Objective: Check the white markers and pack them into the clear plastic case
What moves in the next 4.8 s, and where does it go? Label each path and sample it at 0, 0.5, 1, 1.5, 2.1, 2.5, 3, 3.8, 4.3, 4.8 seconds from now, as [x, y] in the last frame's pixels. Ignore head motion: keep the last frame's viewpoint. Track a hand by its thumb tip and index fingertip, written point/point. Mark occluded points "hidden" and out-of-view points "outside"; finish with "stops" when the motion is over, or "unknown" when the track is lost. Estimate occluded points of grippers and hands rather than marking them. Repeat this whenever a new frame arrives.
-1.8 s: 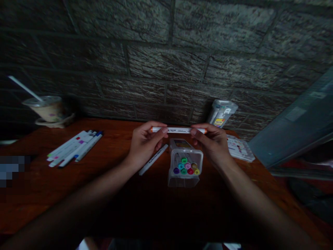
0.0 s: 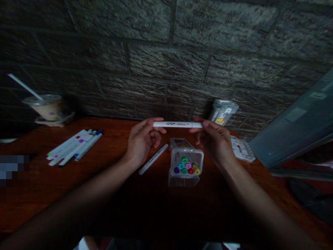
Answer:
left hand: [156, 119]/[163, 120] [156, 121]/[164, 120] [168, 126]/[167, 124] [171, 130]/[169, 129] [166, 125]/[165, 123] [160, 120]/[163, 120] [156, 120]/[162, 120] [162, 122]/[164, 120] [169, 129]/[165, 129] [170, 129]/[166, 129]
right hand: [203, 121]/[195, 121] [203, 120]/[195, 124] [195, 125]/[196, 125] [190, 129]/[197, 128] [196, 124]/[195, 125] [201, 121]/[195, 122] [204, 120]/[195, 122] [198, 123]/[195, 123] [191, 128]/[195, 128] [191, 129]/[196, 128]

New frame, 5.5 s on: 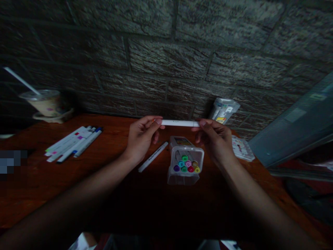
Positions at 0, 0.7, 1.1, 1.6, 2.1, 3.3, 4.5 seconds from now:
left hand: [163, 120]/[164, 119] [157, 118]/[162, 117] [157, 118]/[162, 116] [162, 120]/[163, 118] [170, 127]/[165, 125] [161, 118]/[164, 117] [161, 118]/[163, 118]
right hand: [200, 121]/[197, 123] [205, 119]/[197, 120] [205, 119]/[197, 119] [198, 122]/[197, 121] [192, 127]/[198, 125] [203, 120]/[200, 123] [202, 119]/[198, 121]

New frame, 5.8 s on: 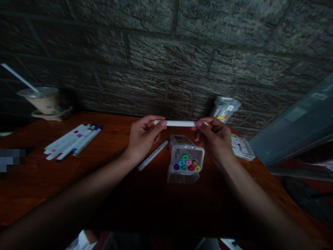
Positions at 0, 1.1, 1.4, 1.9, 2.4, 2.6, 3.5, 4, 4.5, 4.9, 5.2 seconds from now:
left hand: [167, 122]/[166, 120] [156, 115]/[162, 115] [157, 115]/[161, 116] [165, 119]/[165, 118] [171, 127]/[168, 125] [170, 126]/[168, 124] [161, 120]/[166, 119] [157, 118]/[164, 118] [163, 120]/[165, 117] [170, 126]/[169, 125] [172, 127]/[169, 127]
right hand: [196, 122]/[198, 122] [206, 118]/[199, 120] [203, 118]/[198, 117] [198, 121]/[198, 120] [191, 126]/[198, 126] [193, 125]/[198, 125] [202, 121]/[197, 122] [204, 121]/[196, 121] [202, 118]/[198, 124] [193, 124]/[196, 124] [191, 125]/[196, 125]

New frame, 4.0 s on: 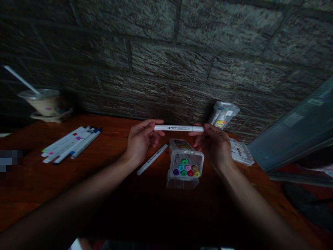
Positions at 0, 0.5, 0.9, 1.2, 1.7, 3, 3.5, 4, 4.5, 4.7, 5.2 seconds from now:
left hand: [157, 123]/[164, 122] [163, 124]/[165, 122] [170, 131]/[168, 129] [171, 132]/[168, 132] [168, 129]/[168, 129] [160, 123]/[166, 122] [164, 125]/[164, 122] [167, 129]/[166, 124] [170, 131]/[167, 126] [170, 132]/[167, 126] [168, 128]/[167, 125]
right hand: [203, 126]/[196, 126] [202, 124]/[198, 129] [193, 129]/[195, 129] [191, 130]/[195, 130] [196, 126]/[195, 129] [206, 124]/[197, 125] [201, 126]/[195, 125] [200, 129]/[195, 124] [197, 131]/[196, 124] [197, 130]/[197, 124] [200, 125]/[197, 129]

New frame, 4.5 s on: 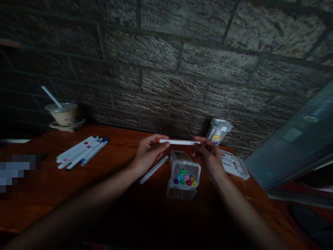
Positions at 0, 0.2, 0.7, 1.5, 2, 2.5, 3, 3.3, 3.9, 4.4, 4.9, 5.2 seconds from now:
white marker with orange ends: [179, 142] [179, 142] [180, 142] [180, 141] [178, 139] [180, 142] [194, 133] [193, 139] [203, 148] [201, 151] stops
left hand: [171, 144]/[168, 139] [171, 145]/[168, 139] [169, 141]/[169, 138] [168, 138]/[166, 138] [168, 138]/[167, 134] [178, 144]/[178, 136] [198, 128]/[197, 124] [196, 138]/[200, 131] [200, 151]/[205, 142] [197, 150]/[203, 145] stops
right hand: [194, 144]/[194, 138] [194, 143]/[194, 138] [196, 139]/[195, 142] [199, 141]/[195, 140] [193, 143]/[191, 140] [188, 148]/[188, 144] [189, 146]/[192, 146] [188, 148]/[187, 145] [194, 148]/[192, 144] stops

